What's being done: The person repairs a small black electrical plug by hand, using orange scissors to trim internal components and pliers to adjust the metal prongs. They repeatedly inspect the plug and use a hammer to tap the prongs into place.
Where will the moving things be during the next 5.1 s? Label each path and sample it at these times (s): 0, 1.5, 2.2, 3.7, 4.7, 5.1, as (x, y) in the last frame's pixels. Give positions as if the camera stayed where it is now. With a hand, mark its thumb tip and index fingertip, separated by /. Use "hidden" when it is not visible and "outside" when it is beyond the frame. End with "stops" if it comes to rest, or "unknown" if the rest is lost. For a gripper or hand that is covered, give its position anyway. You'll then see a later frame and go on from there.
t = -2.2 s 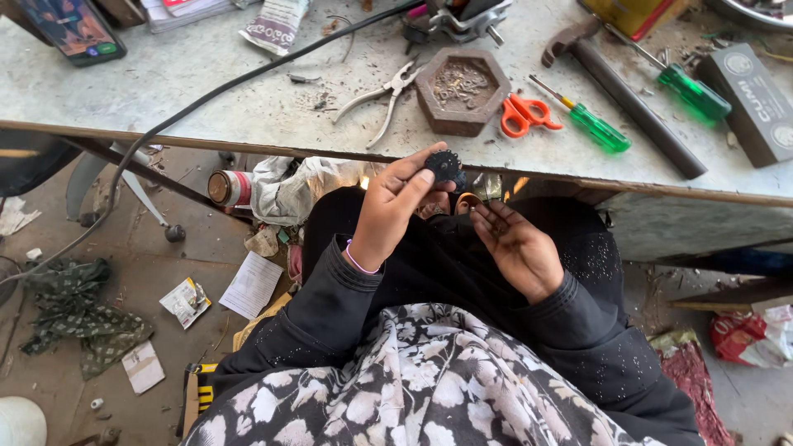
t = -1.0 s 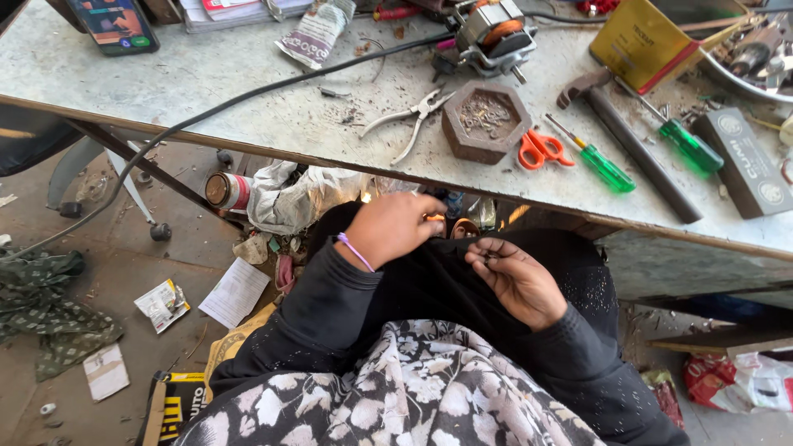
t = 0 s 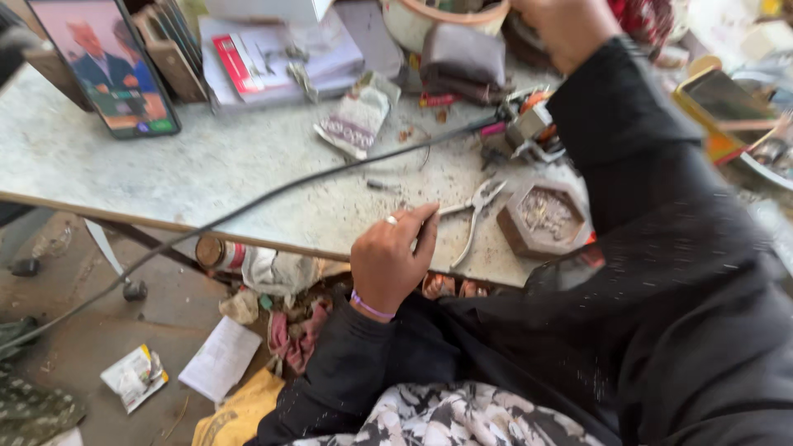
small black electrical plug: hidden hidden (507, 214) (484, 299) (482, 295) (492, 307)
orange-handled scissors: (595, 255) (595, 255) (605, 256) (614, 266) (534, 394) (530, 414)
left hand: (435, 214)/(432, 204) (449, 226)/(447, 196) (494, 229)/(504, 212) (468, 295)/(500, 274) (455, 287)/(482, 268) (462, 293)/(497, 272)
right hand: (553, 46)/(553, 45) (613, 269)/(615, 261) (610, 274)/(625, 262) (625, 296)/(632, 260) outside/(507, 410) outside/(500, 413)

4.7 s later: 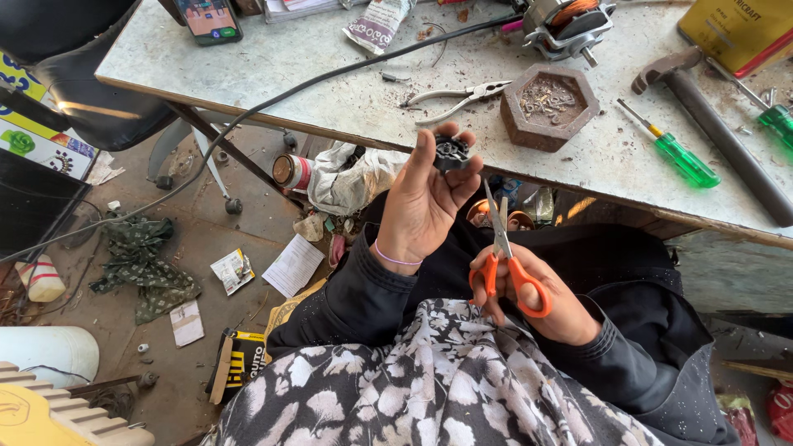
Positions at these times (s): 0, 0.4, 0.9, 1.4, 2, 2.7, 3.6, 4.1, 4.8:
small black electrical plug: (450, 152) (459, 163) (463, 199) (484, 201) (514, 199) (509, 196) (498, 180) (486, 160) (480, 157)
orange-handled scissors: (503, 251) (500, 271) (500, 261) (510, 250) (524, 266) (532, 265) (526, 267) (529, 249) (584, 206)
left hand: (419, 140)/(453, 130) (426, 145)/(466, 133) (439, 171)/(492, 185) (493, 224)/(518, 171) (521, 236)/(523, 174) (510, 224)/(515, 171) (478, 188)/(501, 149) (471, 165)/(488, 139) (467, 162)/(480, 140)
right hand: (532, 292)/(479, 266) (512, 312)/(475, 273) (489, 291)/(504, 238) (497, 272)/(517, 229) (509, 298)/(514, 246) (526, 301)/(515, 272) (518, 302)/(510, 270) (530, 272)/(512, 255) (617, 202)/(564, 204)

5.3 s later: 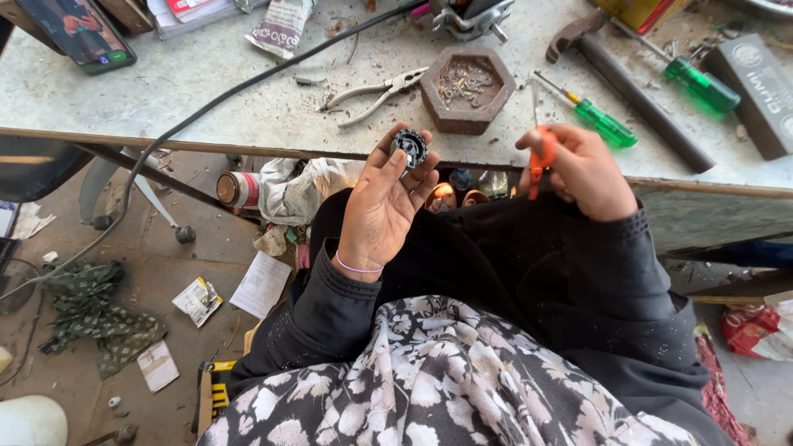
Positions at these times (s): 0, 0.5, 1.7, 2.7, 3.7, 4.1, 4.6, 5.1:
small black electrical plug: (409, 147) (406, 147) (423, 194) (420, 182) (426, 186) (452, 190) stops
orange-handled scissors: (540, 142) (541, 153) (458, 258) (451, 246) (489, 222) (459, 213) (476, 202) (498, 211)
left hand: (397, 155)/(404, 127) (396, 154)/(402, 126) (406, 172)/(439, 181) (402, 166)/(430, 171) (402, 166)/(431, 171) (429, 180)/(456, 179) (435, 179)/(457, 180) (428, 172)/(459, 177)
right hand: (533, 136)/(521, 149) (537, 153)/(519, 158) (474, 286)/(458, 240) (462, 272)/(455, 227) (457, 231)/(477, 197) (457, 225)/(462, 193) (473, 215)/(474, 185) (478, 214)/(492, 185)

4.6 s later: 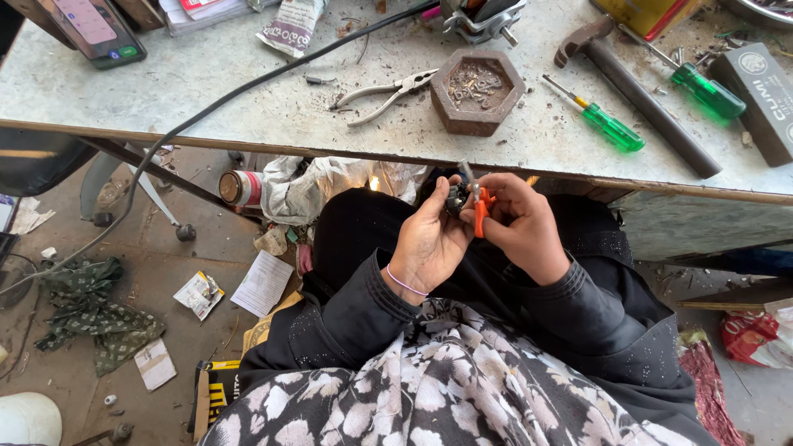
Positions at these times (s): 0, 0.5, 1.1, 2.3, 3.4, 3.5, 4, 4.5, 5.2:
small black electrical plug: (455, 198) (452, 194) (442, 189) (443, 175) (454, 197) (456, 200) (455, 200) (450, 202) (441, 188)
orange-handled scissors: (478, 201) (500, 210) (534, 200) (518, 194) (514, 222) (504, 231) (491, 236) (481, 244) (480, 241)
left hand: (437, 178)/(459, 179) (431, 171)/(461, 176) (413, 165)/(449, 162) (410, 158)/(465, 161) (472, 213)/(470, 174) (477, 211)/(472, 172) (472, 216)/(469, 172) (427, 187)/(456, 178) (414, 168)/(451, 165)
right hand: (475, 214)/(476, 184) (481, 213)/(495, 184) (524, 211)/(509, 188) (497, 210)/(495, 184) (478, 235)/(494, 195) (473, 245)/(489, 204) (460, 255)/(477, 213) (460, 267)/(474, 202) (462, 272)/(467, 210)

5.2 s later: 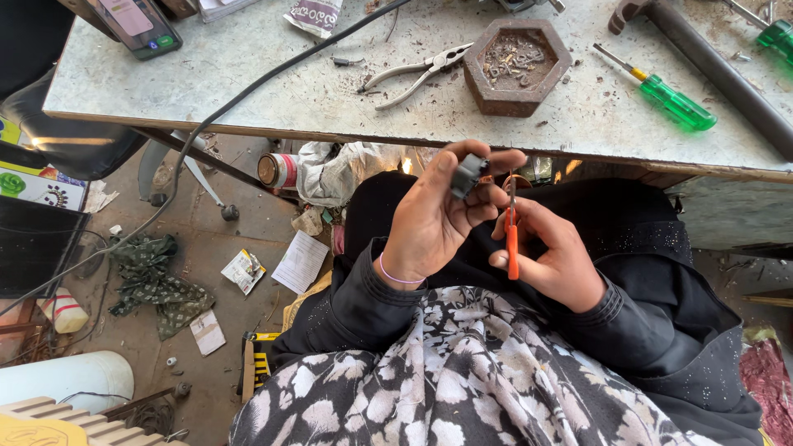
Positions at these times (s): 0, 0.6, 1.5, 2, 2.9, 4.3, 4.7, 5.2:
small black electrical plug: (468, 175) (481, 174) (431, 165) (463, 183) (478, 114) (475, 66) (493, 77) (482, 73)
orange-handled scissors: (512, 230) (515, 237) (490, 249) (509, 248) (526, 229) (643, 32) (654, 36) (654, 36)
left hand: (439, 154)/(479, 150) (491, 200)/(488, 144) (455, 181)/(442, 144) (481, 197)/(484, 162) (518, 119)/(522, 114) (498, 75)/(487, 29) (507, 90)/(515, 52) (479, 83)/(477, 51)
right hand: (491, 262)/(498, 198) (492, 273)/(496, 208) (481, 290)/(479, 216) (504, 290)/(486, 238) (523, 270)/(515, 215) (637, 59)/(637, 45) (708, 77)/(725, 58) (716, 91)/(732, 69)

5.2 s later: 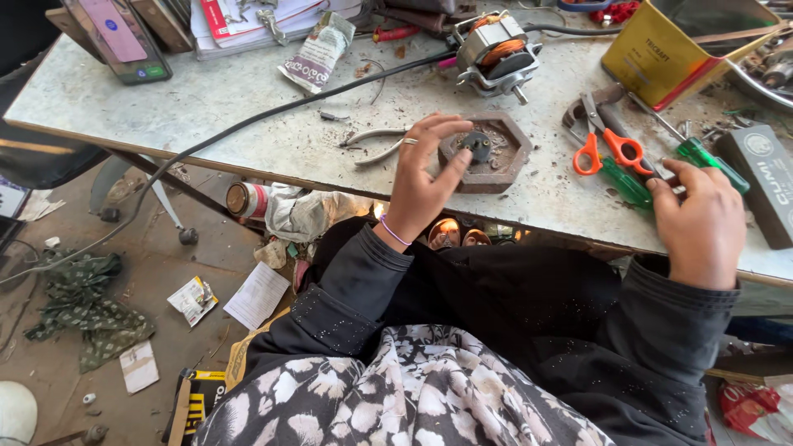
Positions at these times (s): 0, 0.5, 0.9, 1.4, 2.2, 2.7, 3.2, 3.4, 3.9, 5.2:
small black electrical plug: (473, 147) (480, 148) (481, 149) (484, 146) (485, 143) (491, 149) (493, 143) (494, 142) (486, 146) (483, 149)
metal long-nose pliers: (388, 140) (388, 140) (409, 134) (412, 129) (452, 146) (462, 151) (456, 157) (452, 152) (442, 154) (433, 148)
claw hammer: (644, 164) (664, 168) stops
left hand: (470, 155)/(471, 129) (407, 155)/(402, 123) (392, 173)/(366, 145) (389, 139)/(382, 152) (401, 159)/(424, 160) (400, 157)/(427, 169) (387, 150)/(412, 174) (384, 148)/(410, 173) (371, 147)/(401, 171) (366, 122)/(400, 150)
right hand: (655, 184)/(667, 169) (483, 159)/(491, 124) (484, 160)/(492, 128) (489, 159)/(495, 129) (484, 162)/(493, 126) (481, 162)/(494, 135) (483, 164)/(507, 106) (485, 162)/(507, 102) (486, 162)/(519, 93) (495, 168)/(495, 113)

